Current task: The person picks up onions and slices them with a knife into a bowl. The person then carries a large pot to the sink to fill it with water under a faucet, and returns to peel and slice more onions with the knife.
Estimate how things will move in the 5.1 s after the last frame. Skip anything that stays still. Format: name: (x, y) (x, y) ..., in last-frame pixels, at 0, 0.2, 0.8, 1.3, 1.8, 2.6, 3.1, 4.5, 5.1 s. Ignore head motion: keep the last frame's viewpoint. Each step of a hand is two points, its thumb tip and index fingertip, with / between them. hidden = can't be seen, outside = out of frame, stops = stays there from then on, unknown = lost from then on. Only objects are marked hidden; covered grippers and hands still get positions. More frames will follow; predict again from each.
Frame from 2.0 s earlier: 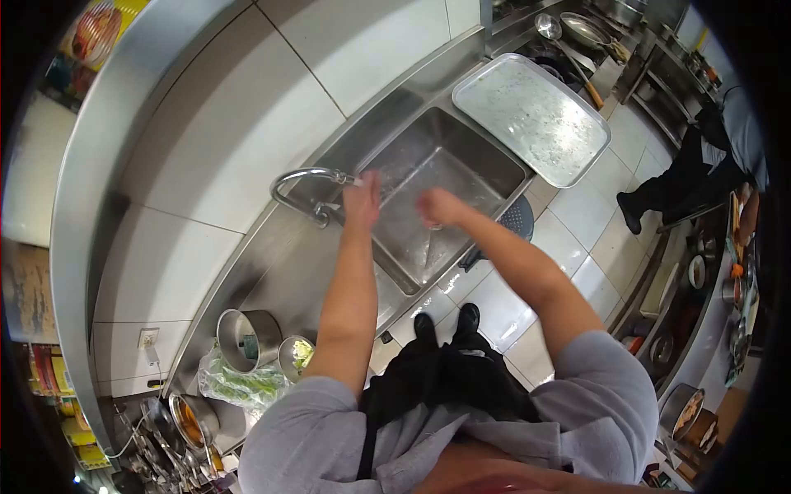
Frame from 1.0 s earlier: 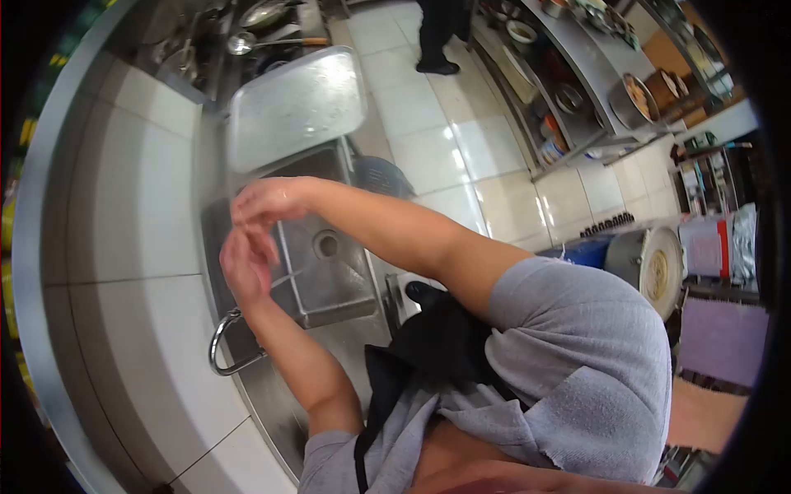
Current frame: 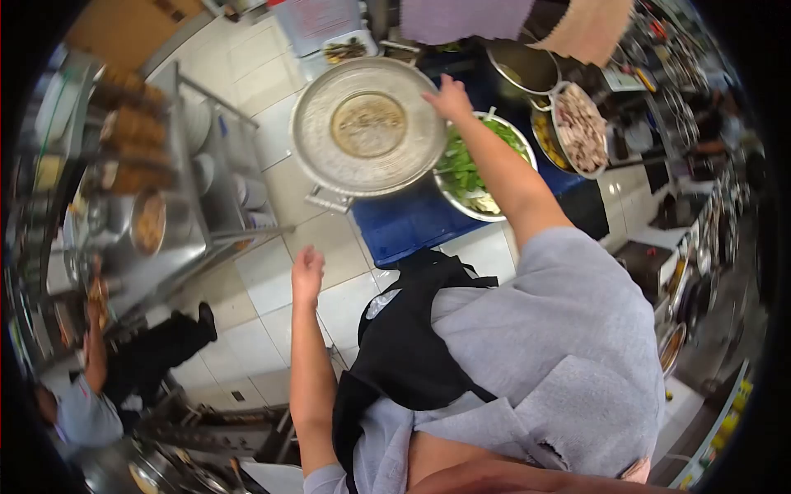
large metal stockpot: (366, 138) (364, 138) (359, 149) (349, 192) (345, 200) (331, 239) (292, 348) (304, 402) (338, 478)
round metal pot lid: (368, 126) (374, 121) (385, 124) (358, 168) (347, 196) (310, 185) (356, 138) (347, 179) hidden
left hand: (321, 255)/(314, 248) (341, 197)/(337, 197) (332, 215)/(324, 212) (305, 254)/(298, 256) (282, 240)/(276, 242) (287, 320)/(277, 323) (286, 416)/(280, 420) (327, 493)/outside (420, 491)/(420, 491)
right hand: (429, 92)/(444, 81) (429, 101)/(438, 88) (436, 96)/(439, 86) (414, 135)/(411, 121) (415, 236)/(406, 231) (394, 104)/(396, 104) (373, 110)/(378, 113) (233, 330)/(239, 330) outside

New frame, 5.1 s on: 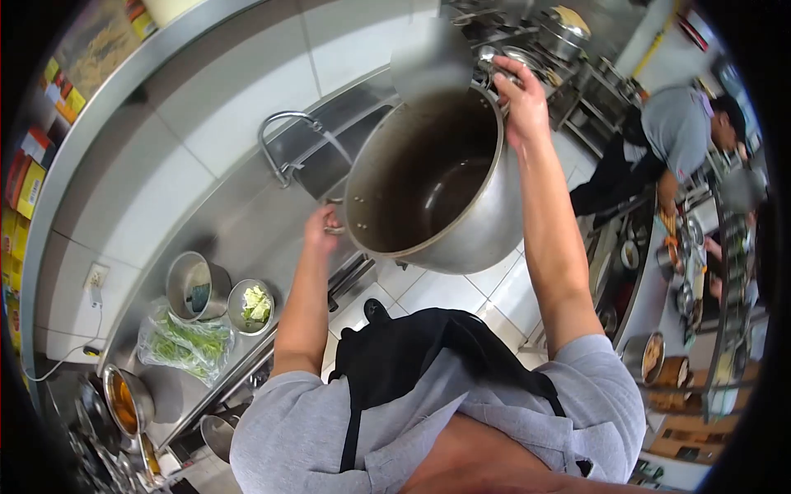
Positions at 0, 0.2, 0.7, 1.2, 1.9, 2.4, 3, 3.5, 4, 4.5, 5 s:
large metal stockpot: (435, 180) (394, 146) (348, 131) (359, 129) (351, 138) (329, 136) (329, 143) (327, 143) (318, 144) (313, 146) (320, 147)
left hand: (328, 207)/(328, 207) (318, 190)/(325, 191) (274, 175)/(275, 177) (348, 149)/(349, 146) (268, 170)/(260, 172) (268, 161)/(263, 162) (268, 174)/(261, 174) (268, 175)/(263, 173) (274, 152)/(266, 150) (287, 134)/(274, 133) (290, 138)/(273, 136)
right hand: (493, 77)/(495, 60) (414, 39)/(411, 25) (408, 65)/(409, 56) (416, 76)/(416, 71) (358, 104)/(350, 101) (332, 160)/(329, 160) (357, 201)/(355, 198) (371, 211)/(374, 211) (348, 145)/(344, 144) (355, 161)/(353, 161) (335, 182)/(338, 191)

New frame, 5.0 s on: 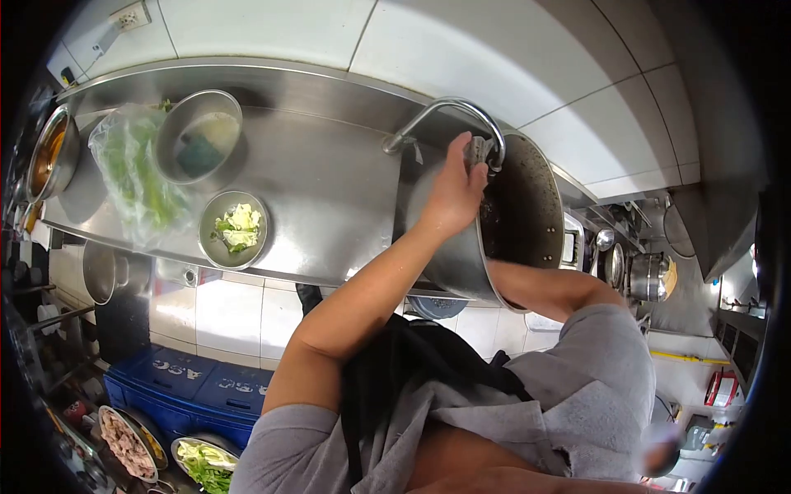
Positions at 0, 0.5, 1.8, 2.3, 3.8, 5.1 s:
large metal stockpot: (488, 220) (487, 216) (554, 242) (559, 240) (493, 217) (486, 216)
left hand: (479, 169)/(466, 138) (411, 164)/(406, 143) (487, 222)/(466, 218) (494, 229)/(478, 230) (423, 193)/(414, 169) (391, 187)/(382, 167)
right hand: (443, 236)/(433, 241) (572, 222)/(579, 209) (590, 200)/(604, 159) (563, 224)/(579, 171) (605, 234)/(605, 224) (608, 242)/(598, 227)

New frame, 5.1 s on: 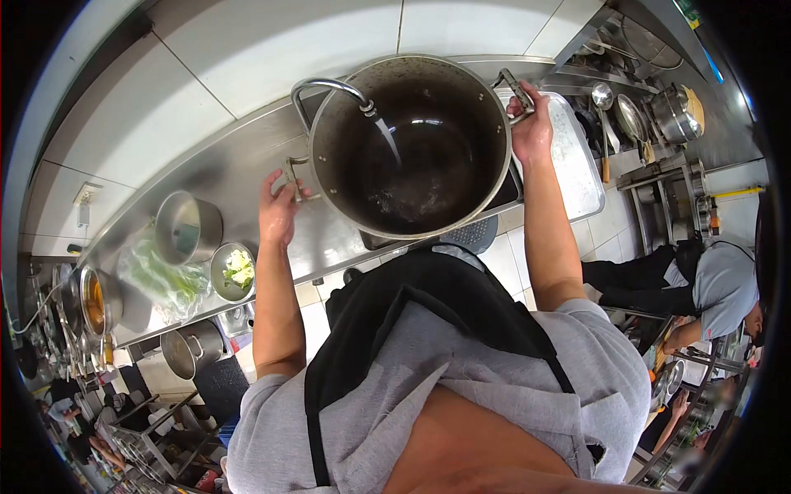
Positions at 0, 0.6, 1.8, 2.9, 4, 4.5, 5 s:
left hand: (290, 184)/(283, 172) (275, 293)/(274, 277) (330, 446)/(335, 444) (238, 481)/(240, 480) outside outside outside
right hand: (542, 93)/(522, 85) (484, 213)/(481, 211) (231, 356)/(237, 352) (179, 421)/(179, 417) outside outside outside

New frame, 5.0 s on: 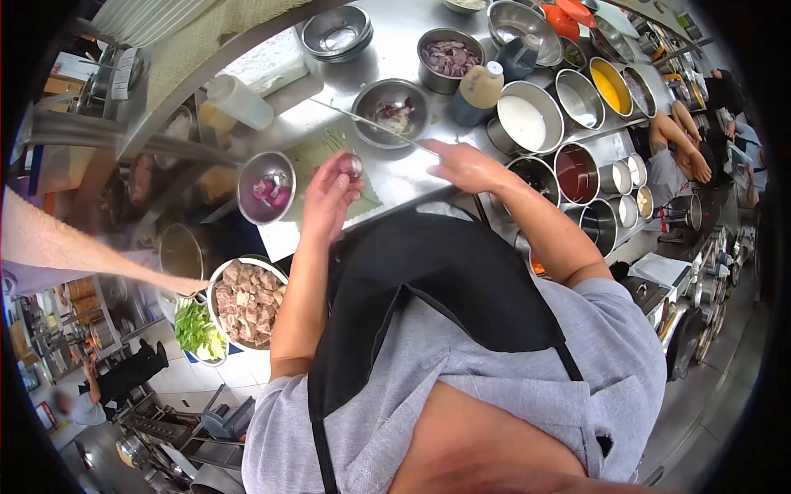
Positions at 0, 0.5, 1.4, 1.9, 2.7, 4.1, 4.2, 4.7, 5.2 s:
yellow-handled kitchen knife: (377, 127) (330, 139) (326, 102) (350, 88) (328, 116) (360, 85) (360, 74) (331, 102) (367, 83)
small red onion: (349, 165) (365, 155) (374, 134) (374, 138) (369, 138) (372, 123) (375, 120) (365, 126) (380, 131)
left hand: (347, 177)/(344, 153) (382, 146)/(380, 127) (376, 143)/(372, 123) (377, 149)/(368, 114) (375, 135)/(374, 116) (370, 127)/(366, 112) (369, 128)/(366, 111) (368, 119)/(368, 109) (374, 137)/(371, 115)
right hand: (429, 175)/(419, 143) (401, 160)/(390, 118) (388, 132)/(380, 124) (394, 113)/(396, 98) (387, 143)/(380, 122) (394, 119)/(390, 106) (397, 113)/(395, 104) (381, 135)/(382, 110) (398, 116)/(394, 113)

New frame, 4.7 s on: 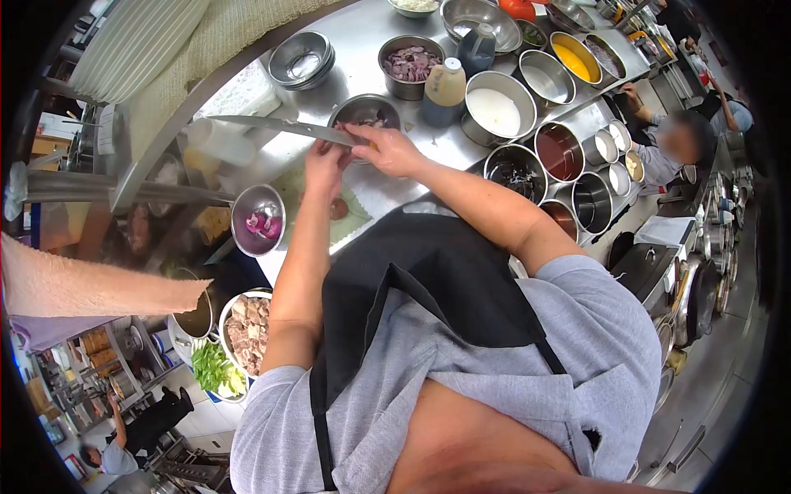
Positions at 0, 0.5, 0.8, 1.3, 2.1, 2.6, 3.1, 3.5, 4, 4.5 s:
yellow-handled kitchen knife: (299, 127) (330, 103) (332, 106) (322, 111) (314, 154) (310, 143) (338, 120) (338, 105) (302, 152) (305, 137)
left hand: (340, 138)/(340, 128) (349, 154)/(343, 133) (339, 153)/(343, 131) (345, 153)/(337, 131) (361, 160)/(349, 135) (355, 163)/(347, 138) (354, 162)/(344, 135) (356, 169)/(344, 139) (354, 158)/(338, 138) (354, 155)/(339, 139)
right hand: (354, 151)/(351, 126) (368, 129)/(365, 128) (373, 126)/(376, 115) (371, 137)/(372, 122) (374, 164)/(362, 129) (373, 160)/(359, 141) (373, 138)/(362, 131) (379, 127)/(376, 114) (361, 166)/(354, 131) (362, 155)/(354, 133)

